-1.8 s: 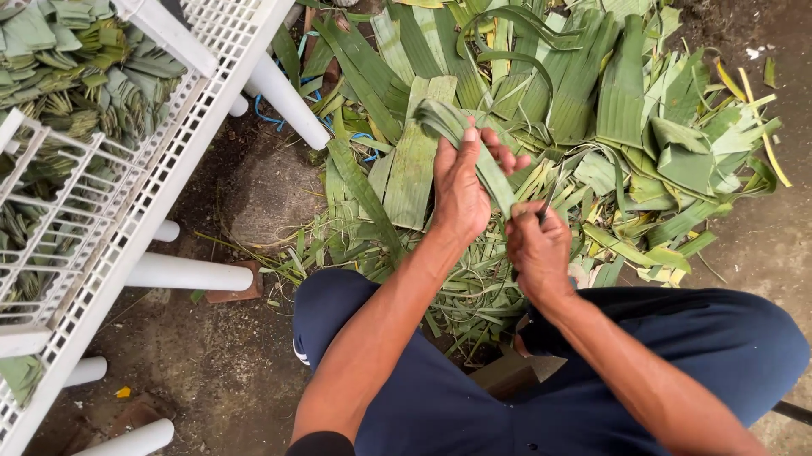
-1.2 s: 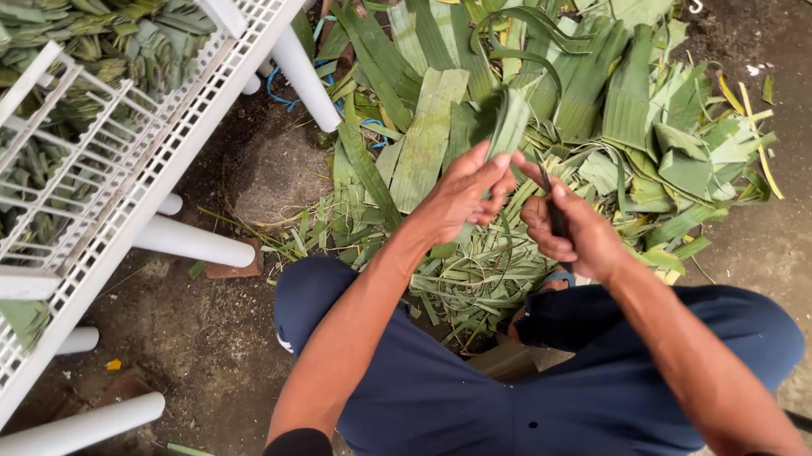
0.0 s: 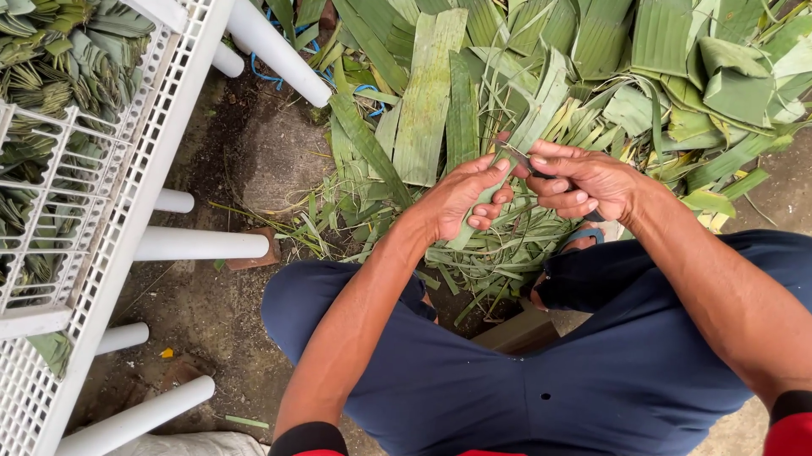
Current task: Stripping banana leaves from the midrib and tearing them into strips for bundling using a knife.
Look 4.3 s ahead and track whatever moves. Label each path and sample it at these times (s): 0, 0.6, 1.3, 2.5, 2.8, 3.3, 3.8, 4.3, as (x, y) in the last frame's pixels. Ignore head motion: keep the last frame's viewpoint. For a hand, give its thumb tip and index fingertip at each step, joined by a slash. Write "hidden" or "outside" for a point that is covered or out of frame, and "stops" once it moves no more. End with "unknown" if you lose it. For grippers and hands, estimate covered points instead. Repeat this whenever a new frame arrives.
small black-handled knife: (539, 171) (543, 160) (542, 163) (540, 162) (538, 163) (538, 165) (525, 156) (504, 158)
bundle of banana leaf strips: (515, 147) (519, 145) (521, 142) (521, 147) (522, 148) (521, 151) (518, 149) (483, 227)
left hand: (505, 161)/(516, 170) (493, 144)/(529, 170) (506, 165)/(522, 170) (507, 168)/(524, 171) (510, 168)/(526, 171) (509, 169)/(525, 174) (503, 158)/(521, 172) (512, 174)/(517, 176)

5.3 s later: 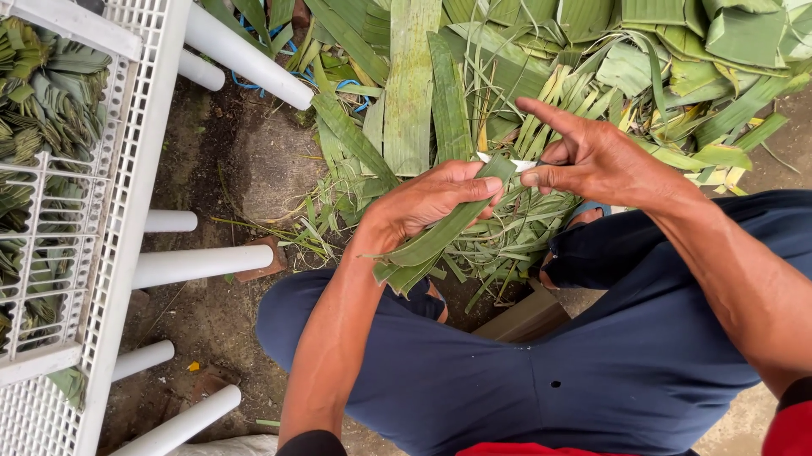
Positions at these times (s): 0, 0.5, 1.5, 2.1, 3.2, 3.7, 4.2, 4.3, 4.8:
small black-handled knife: (527, 166) (521, 153) (516, 152) (605, 72) hidden hidden (532, 92) (528, 86) (505, 116)
bundle of banana leaf strips: (450, 222) (447, 223) (489, 158) (576, 87) (621, 88) (594, 74) (506, 83) (501, 87) (479, 116)
short stack of cut leaf strips: hidden hidden hidden (428, 120) outside outside hidden hidden hidden
left hand: (500, 186)/(502, 194) (496, 194)/(491, 212) (466, 87)/(483, 89) (362, 78)/(459, 71) outside outside outside (162, 94)/(134, 60) (477, 75)/(478, 52)
right hand: (530, 185)/(516, 95) (563, 140)/(557, 90) (476, 166)/(493, 161) (546, 123)/(553, 102) (601, 82)/(597, 106) (553, 89)/(550, 95) (492, 116)/(496, 114) (484, 119)/(496, 119) (471, 152)/(480, 144)

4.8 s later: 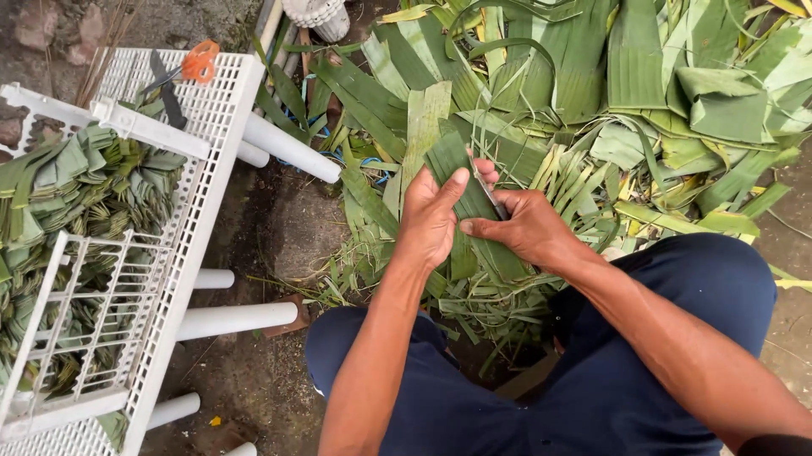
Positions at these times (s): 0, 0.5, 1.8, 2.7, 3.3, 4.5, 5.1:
small black-handled knife: (492, 200) (507, 186) (491, 198) (504, 192) (528, 194) (513, 192) (501, 204)
bundle of banana leaf strips: (471, 200) (462, 205) (467, 189) (472, 192) (498, 206) (406, 160) (422, 166)
left hand: (466, 171)/(468, 151) (439, 164)/(453, 160) (467, 185)/(471, 173) (460, 188)/(473, 179) (474, 195)/(491, 182) (413, 166)/(434, 145) (423, 162)/(441, 146)
right hand: (465, 229)/(472, 222) (490, 212)/(500, 196) (496, 204)/(485, 198) (505, 202)/(490, 194) (502, 205)/(505, 216) (471, 214)/(490, 181) (470, 221)/(473, 221)

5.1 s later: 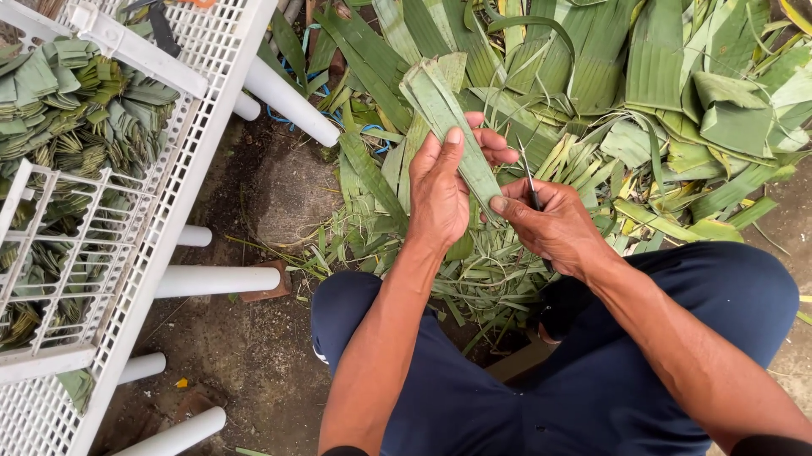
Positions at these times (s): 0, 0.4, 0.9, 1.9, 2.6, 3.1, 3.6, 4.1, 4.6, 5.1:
small black-handled knife: (530, 187) (520, 201) (552, 218) (539, 215) (499, 197) (517, 212) (658, 124) (607, 185) (556, 201) (528, 189)
bundle of banana leaf strips: (453, 137) (444, 137) (490, 195) (499, 214) (501, 213) (500, 216) (492, 233) (484, 192) (404, 175) (378, 183)
left hand: (456, 132)/(477, 117) (451, 130)/(473, 119) (492, 194)/(514, 202) (498, 212)/(515, 213) (508, 208)/(494, 213) (505, 211)/(494, 212) (493, 239)/(495, 235) (503, 183)/(511, 181) (410, 148)/(413, 152) (374, 157)/(384, 157)
right hand: (495, 203)/(496, 202) (491, 207)/(491, 205) (553, 200)/(510, 185) (535, 208)/(520, 202) (524, 220)/(504, 177) (524, 230)/(515, 182) (652, 159)/(654, 118) (607, 192)/(605, 162) (556, 200)/(549, 199) (525, 171)/(549, 169)

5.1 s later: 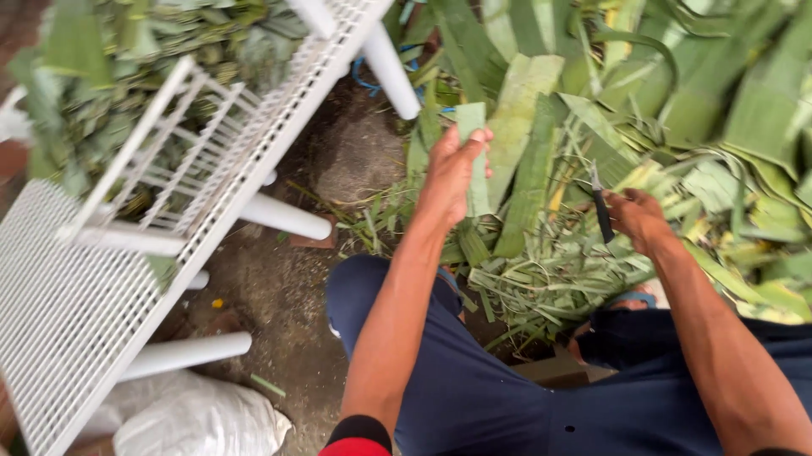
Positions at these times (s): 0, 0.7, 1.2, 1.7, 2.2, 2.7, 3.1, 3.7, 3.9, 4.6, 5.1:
small black-handled knife: (600, 205) (557, 204) (557, 204) (565, 204) (563, 208) (590, 199) stops
bundle of banana leaf strips: (475, 158) (72, 52) hidden hidden hidden hidden hidden hidden hidden hidden hidden
torn banana leaf with midrib: (518, 124) (518, 124) (518, 124) (518, 124) (518, 124) (518, 124) (507, 145) (537, 111) (548, 120) (601, 110) (562, 120)
left hand: (479, 132)/(487, 135) (31, 2)/outside (51, 56)/(25, 81) outside (459, 136)/(456, 133) (477, 124)/(467, 120) (495, 131)/(476, 126) (478, 132)/(465, 127) (505, 136)/(487, 134) (566, 118)/(584, 167) (533, 138)/(521, 149)
right hand: (603, 187)/(625, 191) (601, 220)/(602, 208) (580, 227)/(581, 217) (578, 243)/(579, 236) (559, 232)/(573, 229) (570, 215)/(587, 213) (478, 258)/(489, 228) (591, 134)/(600, 122) (644, 123)/(617, 111) (642, 142)/(599, 120) (593, 170)/(590, 167)

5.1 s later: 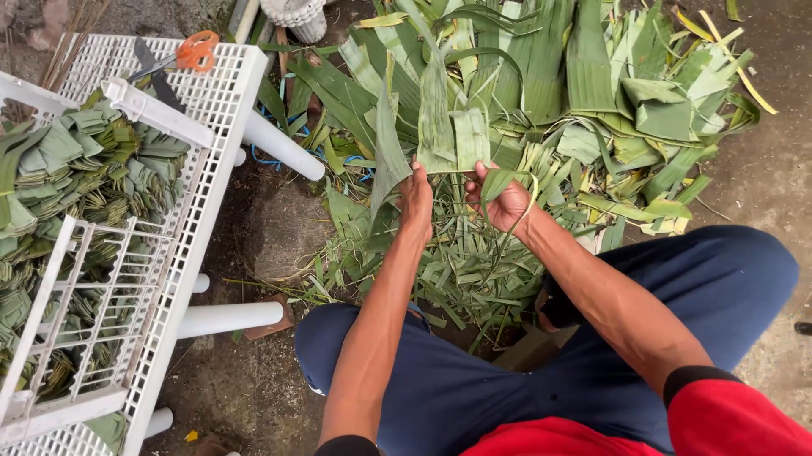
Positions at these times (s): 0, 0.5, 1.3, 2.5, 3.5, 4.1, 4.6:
torn banana leaf with midrib: (438, 137) (435, 193) (431, 195) (427, 208) (438, 209) stops
left hand: (416, 162)/(415, 172) (438, 230)/(454, 239) (458, 229)/(452, 219) (450, 235)/(442, 227) (460, 250)/(451, 242) (463, 248)/(456, 240) (457, 245)/(453, 243)
right hand: (478, 167)/(475, 166) (476, 214)/(477, 208) (495, 212)/(493, 206) (501, 223)/(501, 220) (478, 230)/(485, 233) stops

